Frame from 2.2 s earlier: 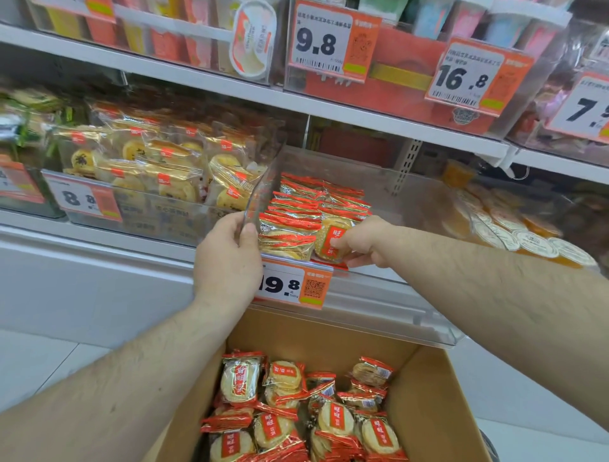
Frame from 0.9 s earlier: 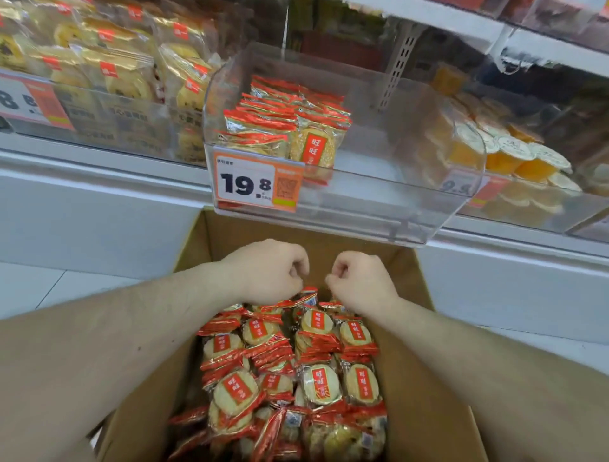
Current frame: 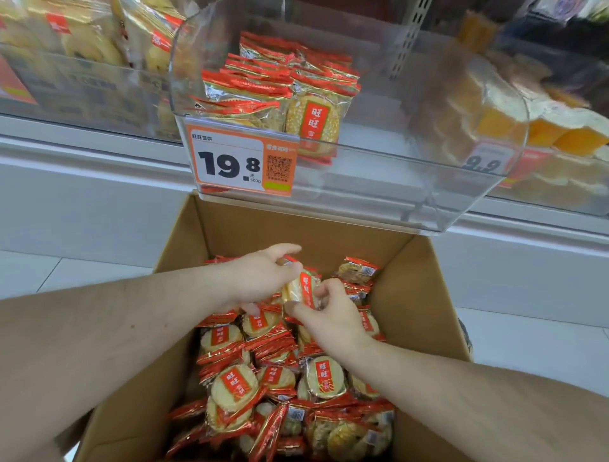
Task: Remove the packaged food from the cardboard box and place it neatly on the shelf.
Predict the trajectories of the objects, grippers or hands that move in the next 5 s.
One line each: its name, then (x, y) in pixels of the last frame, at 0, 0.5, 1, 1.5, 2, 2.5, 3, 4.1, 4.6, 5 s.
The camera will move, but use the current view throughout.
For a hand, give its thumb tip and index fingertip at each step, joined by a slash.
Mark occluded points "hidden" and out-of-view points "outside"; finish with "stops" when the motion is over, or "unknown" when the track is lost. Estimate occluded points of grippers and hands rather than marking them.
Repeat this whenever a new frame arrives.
red-trimmed rice cracker packet: (302, 290) (281, 295) (277, 290) (305, 276) hidden hidden hidden hidden hidden hidden
red-trimmed rice cracker packet: (367, 324) (352, 319) (352, 307) (325, 282) (315, 263) (325, 211) (352, 101) (318, 135) stops
left hand: (300, 265)/(308, 246) (275, 279)/(295, 276) (259, 287)/(295, 270) (293, 295)/(318, 239) (306, 264)/(328, 177) (319, 223)/(316, 68) (186, 75)/(163, 73) (178, 80)/(206, 106) (308, 256)/(320, 235) (287, 296)/(297, 282)
right hand: (285, 303)/(311, 294) (343, 315)/(359, 323) (336, 322)/(362, 304) (290, 317)/(335, 276) (325, 265)/(373, 216) (329, 237)/(337, 177) (356, 115)/(369, 79) (316, 141)/(352, 86) (341, 197)/(346, 202) (309, 317)/(324, 317)

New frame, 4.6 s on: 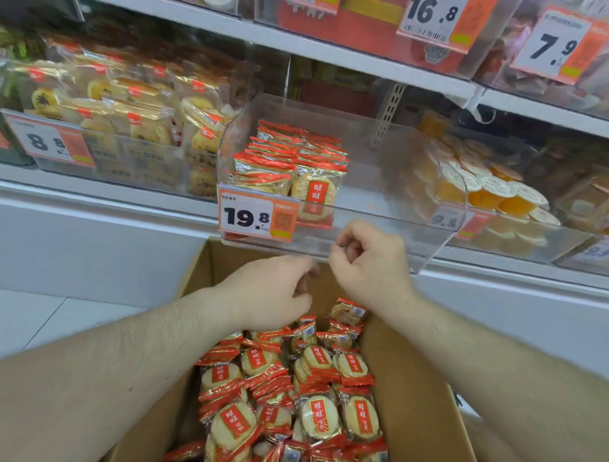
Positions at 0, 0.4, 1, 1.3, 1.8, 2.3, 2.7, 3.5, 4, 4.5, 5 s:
red-trimmed rice cracker packet: (318, 357) (315, 352) (304, 322) (276, 329) (270, 328) (276, 317) (295, 304) hidden hidden hidden hidden
red-trimmed rice cracker packet: (320, 417) (320, 417) (320, 417) (320, 417) (317, 416) (332, 345) (319, 315) (322, 244) (336, 179) (316, 200) (312, 200)
left hand: (310, 292)/(320, 275) (289, 330)/(297, 318) (294, 309)/(286, 297) (272, 319)/(284, 311) (266, 324)/(287, 312) (261, 321)/(297, 294) (289, 330)/(326, 268) (324, 242)/(316, 163) (232, 170)/(195, 184) (263, 180)/(244, 211) (262, 181)/(246, 210)
right hand: (336, 245)/(340, 249) (305, 355)/(319, 356) (317, 328)/(324, 334) (283, 343)/(293, 345) (317, 416)/(336, 366) (328, 344)/(330, 341) (322, 319)/(331, 301) (326, 259)/(325, 222) (339, 191)/(343, 170) (312, 206)/(322, 172) (303, 208)/(329, 178)

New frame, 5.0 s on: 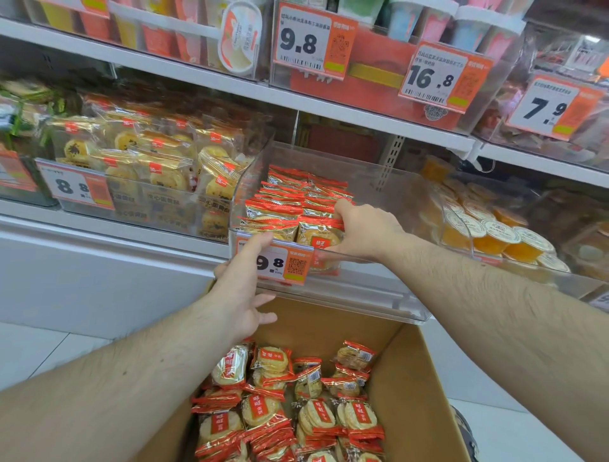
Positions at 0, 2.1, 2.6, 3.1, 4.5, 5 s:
red-trimmed rice cracker packet: (319, 413) (319, 413) (319, 413) (291, 407) (304, 359) hidden
red-trimmed rice cracker packet: hidden hidden hidden hidden (333, 349) (330, 332)
left hand: (272, 228)/(255, 253) (303, 397)/(303, 370) unknown
right hand: (311, 252)/(336, 222) (324, 410)/(336, 412) (361, 447)/(364, 447) (318, 384)/(312, 389) (347, 384)/(346, 377) (333, 315)/(353, 273)

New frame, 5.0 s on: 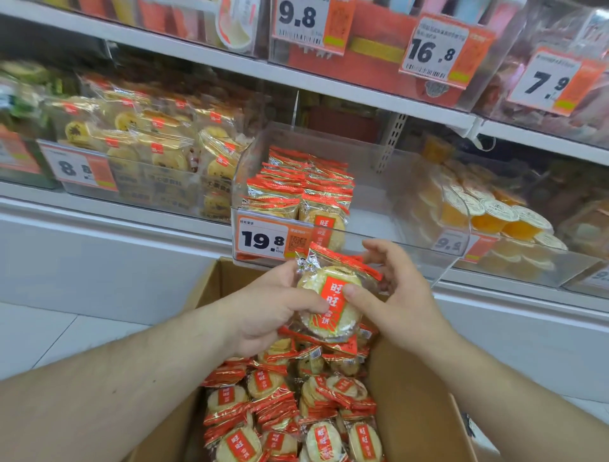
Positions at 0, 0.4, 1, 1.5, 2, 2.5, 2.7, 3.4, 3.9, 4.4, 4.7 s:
red-trimmed rice cracker packet: (330, 303) (330, 303) (356, 203) (332, 228) (328, 240) (319, 246) stops
left hand: (332, 312)/(337, 277) (330, 308)/(336, 258) (256, 213)/(218, 208) (277, 213)/(239, 232) (279, 217)/(243, 233) (279, 215)/(245, 232) (279, 216)/(245, 231) (276, 191)/(210, 188) (335, 190)/(323, 167) (337, 198)/(326, 183) (358, 195)/(346, 186)
right hand: (333, 287)/(352, 248) (327, 304)/(329, 260) (358, 204)/(361, 175) (329, 227)/(335, 208) (334, 205)/(347, 213) (306, 219)/(318, 230) (318, 213)/(336, 220) (353, 170)/(336, 219) (372, 154)/(352, 198) (352, 143)/(326, 180) (362, 155)/(357, 177)

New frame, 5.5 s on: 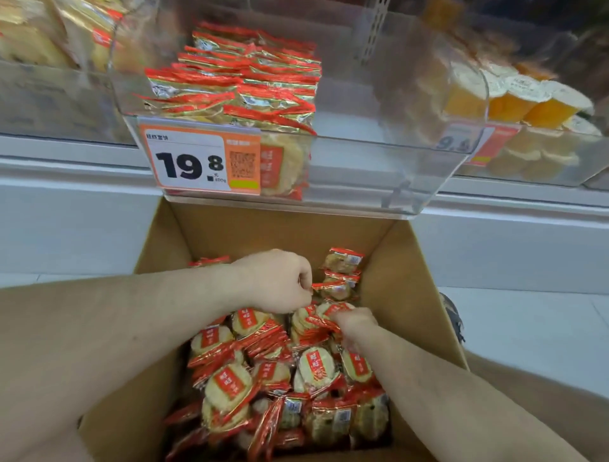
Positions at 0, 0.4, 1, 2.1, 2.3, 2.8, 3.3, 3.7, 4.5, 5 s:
red-trimmed rice cracker packet: (336, 312) (322, 278) (274, 274) (310, 257) hidden hidden hidden hidden hidden hidden
red-trimmed rice cracker packet: hidden hidden (337, 287) (349, 259) (353, 251) (375, 205) (403, 138) (391, 90) (363, 64) (334, 81)
left hand: (307, 292)/(312, 291) (297, 284)/(289, 245) (264, 280)/(286, 236) (309, 276)/(315, 223) (333, 273)/(340, 227) (376, 208)/(395, 124) (405, 123)/outside (395, 56)/outside (321, 114)/(318, 61) (317, 117)/(319, 70)
right hand: (324, 317)/(348, 322) (325, 303)/(319, 297) (339, 289)/(343, 279) (373, 280)/(379, 293) (381, 282)/(392, 304) (401, 174)/(418, 204) (395, 131)/(394, 113) (382, 93)/(387, 77) (358, 64)/(364, 49) (331, 77)/(336, 84)

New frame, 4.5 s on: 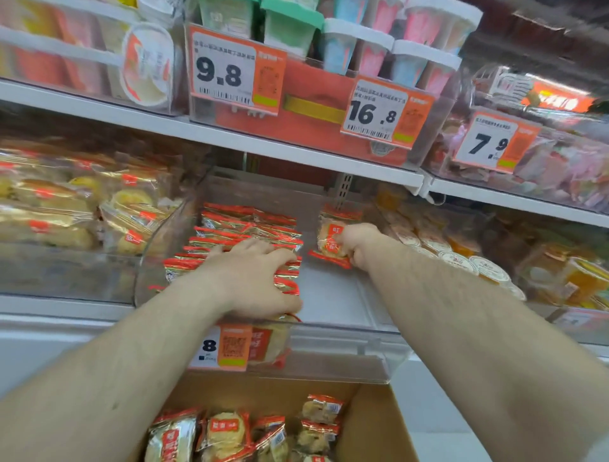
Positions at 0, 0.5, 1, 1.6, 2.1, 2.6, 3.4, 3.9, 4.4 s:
red-trimmed rice cracker packet: (335, 238) (312, 243) stops
red-trimmed rice cracker packet: outside outside outside outside outside outside outside outside (307, 438)
red-trimmed rice cracker packet: outside outside outside outside outside outside outside outside (325, 433)
left hand: (304, 297)/(301, 249) (300, 296)/(302, 254) (300, 297)/(300, 254) (322, 260)/(311, 225) (291, 422)/(298, 406) outside outside/(258, 446) outside/(270, 443) outside/(330, 432)
right hand: (331, 237)/(335, 229) (310, 241)/(314, 244) (321, 246)/(326, 250) (332, 248)/(325, 249) (312, 408)/(315, 419) outside outside outside (294, 459)/(334, 413)

